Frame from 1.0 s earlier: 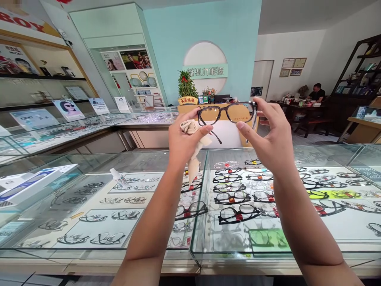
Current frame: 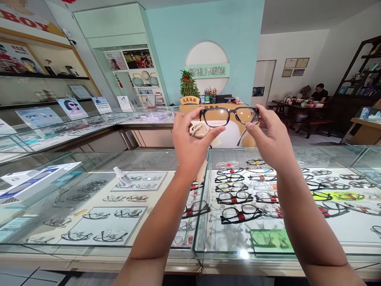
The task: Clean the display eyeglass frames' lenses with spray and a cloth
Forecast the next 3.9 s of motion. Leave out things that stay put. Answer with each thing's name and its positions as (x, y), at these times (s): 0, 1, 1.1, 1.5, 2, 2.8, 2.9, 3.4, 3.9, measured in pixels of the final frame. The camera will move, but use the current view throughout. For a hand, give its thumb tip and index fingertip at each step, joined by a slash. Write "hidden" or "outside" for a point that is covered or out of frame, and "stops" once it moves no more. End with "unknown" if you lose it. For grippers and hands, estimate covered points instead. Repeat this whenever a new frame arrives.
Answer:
beige cleaning cloth: (199, 130) (202, 133) (202, 133) (199, 131) (190, 134) (195, 129) (195, 129) (195, 130) (197, 134)
left hand: (225, 127)/(205, 110) (230, 133)/(204, 106) (230, 134)/(204, 106) (226, 130)/(202, 105) (213, 126)/(201, 108) (216, 128)/(194, 97) (216, 128)/(194, 97) (217, 126)/(191, 98) (223, 131)/(194, 99)
right hand: (247, 124)/(248, 105) (243, 126)/(238, 116) (243, 126)/(238, 115) (241, 126)/(241, 111) (244, 127)/(247, 101) (250, 126)/(255, 93) (250, 126)/(254, 94) (263, 117)/(264, 95) (272, 107)/(253, 100)

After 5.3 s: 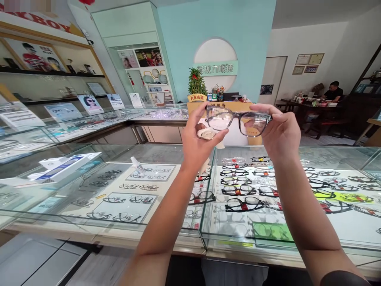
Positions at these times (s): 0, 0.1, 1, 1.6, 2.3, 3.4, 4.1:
dark gray eyeglasses: (237, 122) (227, 133) hidden hidden outside (194, 198) (197, 197)
beige cleaning cloth: (207, 133) (197, 147) hidden outside outside hidden (174, 203)
left hand: (228, 133)/(207, 102) (219, 142)/(197, 111) outside outside/(166, 273) (205, 265)/(207, 260) (197, 186)/(195, 185) (198, 187)/(196, 188)
right hand: (275, 108)/(250, 113) (266, 115)/(244, 118) outside outside (207, 273)/(199, 251) (266, 217)/(260, 211) (265, 216)/(260, 212)

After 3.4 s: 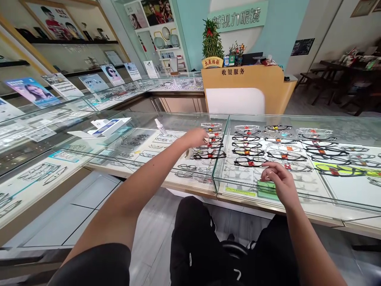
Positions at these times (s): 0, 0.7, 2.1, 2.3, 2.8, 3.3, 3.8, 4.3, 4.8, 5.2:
beige cleaning cloth: hidden (189, 153) (169, 146) stops
black eyeglasses with red tag: (213, 140) (213, 140) (213, 140) (213, 140) (212, 134) (231, 153) (245, 125) (241, 118) (239, 117) (238, 119)
left hand: (209, 145)/(207, 145) (209, 146)/(208, 147) (210, 138)/(210, 140) (210, 138)/(210, 140) (207, 135)/(208, 136) (230, 154)/(228, 157) (246, 126)/(241, 129) (241, 115)/(240, 117) (237, 116)/(236, 118) (238, 116)/(237, 120)
right hand: (267, 170)/(263, 166) (266, 169)/(263, 166) (252, 179)/(250, 176) (251, 177)/(250, 176) (252, 174)/(250, 175) (252, 174)/(250, 175) (253, 140)/(251, 140) (242, 119)/(244, 124) (262, 112)/(260, 111) (250, 122)/(248, 111)

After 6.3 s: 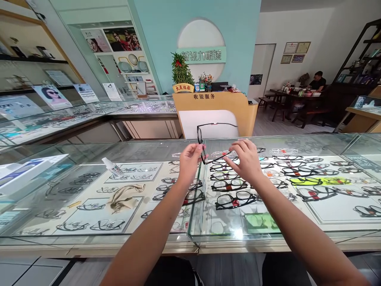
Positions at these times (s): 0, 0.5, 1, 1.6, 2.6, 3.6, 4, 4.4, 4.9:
black eyeglasses with red tag: (203, 145) (216, 151) (226, 152) (226, 154) (233, 143) (224, 150) (220, 152) (218, 154) (224, 150)
small white spray bottle: (112, 168) (112, 168) (112, 168) (112, 168) (201, 142) (205, 153) (205, 155) (207, 155) (209, 156)
left hand: (202, 145)/(202, 148) (216, 154)/(213, 156) (181, 139)/(171, 132) (115, 159)/(104, 170) (208, 142)/(207, 146) (210, 149)/(212, 152) (200, 142)/(210, 156) (208, 147)/(211, 159) (210, 149)/(212, 162)
right hand: (224, 158)/(229, 152) (214, 167)/(217, 151) (217, 165)/(219, 155) (218, 169)/(223, 158) (230, 152)/(226, 147) (223, 158)/(218, 159) (221, 161)/(215, 164) (220, 161)/(213, 165) (226, 153)/(217, 156)

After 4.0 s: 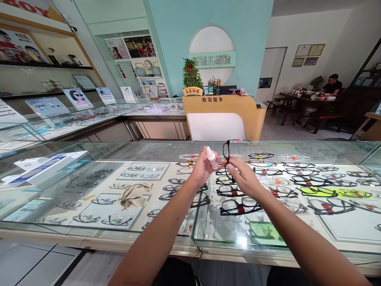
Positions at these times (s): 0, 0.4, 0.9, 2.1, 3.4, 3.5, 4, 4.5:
beige cleaning cloth: (134, 195) (134, 195) (134, 195) (134, 195) (128, 212) (125, 212) (168, 179) (209, 158)
black eyeglasses with red tag: (227, 156) (225, 158) (232, 155) stops
small white spray bottle: (213, 158) (214, 158) (216, 160) (146, 161) (149, 163) stops
left hand: (208, 146)/(217, 159) (215, 151)/(217, 163) (218, 153)/(219, 166) (155, 164)/(151, 164) (130, 206)/(120, 209) (128, 203)/(119, 205) (172, 168)/(172, 162) (205, 143)/(208, 146)
right hand: (228, 165)/(222, 168) (227, 165)/(219, 169) (233, 157)/(224, 160) (237, 155)/(227, 156) (238, 156)/(228, 156) (238, 156)/(228, 156) (238, 156)/(227, 157) (236, 157)/(225, 159)

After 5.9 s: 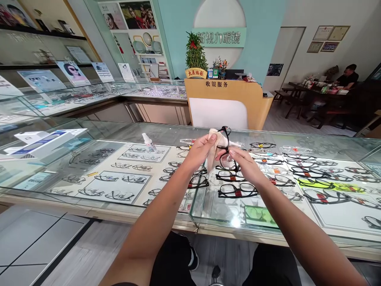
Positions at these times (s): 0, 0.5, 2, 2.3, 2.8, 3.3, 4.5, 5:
beige cleaning cloth: (215, 146) (217, 149) (216, 151) (214, 152) (216, 153) (219, 155) (224, 159) (225, 158)
black eyeglasses with red tag: (226, 149) (226, 150) (225, 153) (227, 152) (225, 155) (239, 140) (236, 143) (236, 142)
left hand: (218, 135)/(222, 143) (227, 145)/(222, 147) (227, 143)/(221, 147) (220, 138)/(220, 148) (221, 137)/(219, 148) (221, 136)/(222, 149) (236, 151)/(234, 145) (237, 152)/(237, 146)
right hand: (228, 149)/(217, 158) (227, 151)/(221, 160) (225, 154)/(218, 167) (228, 151)/(220, 165) (224, 153)/(216, 167) (243, 142)/(230, 146) (235, 145)/(230, 153) (237, 143)/(229, 149)

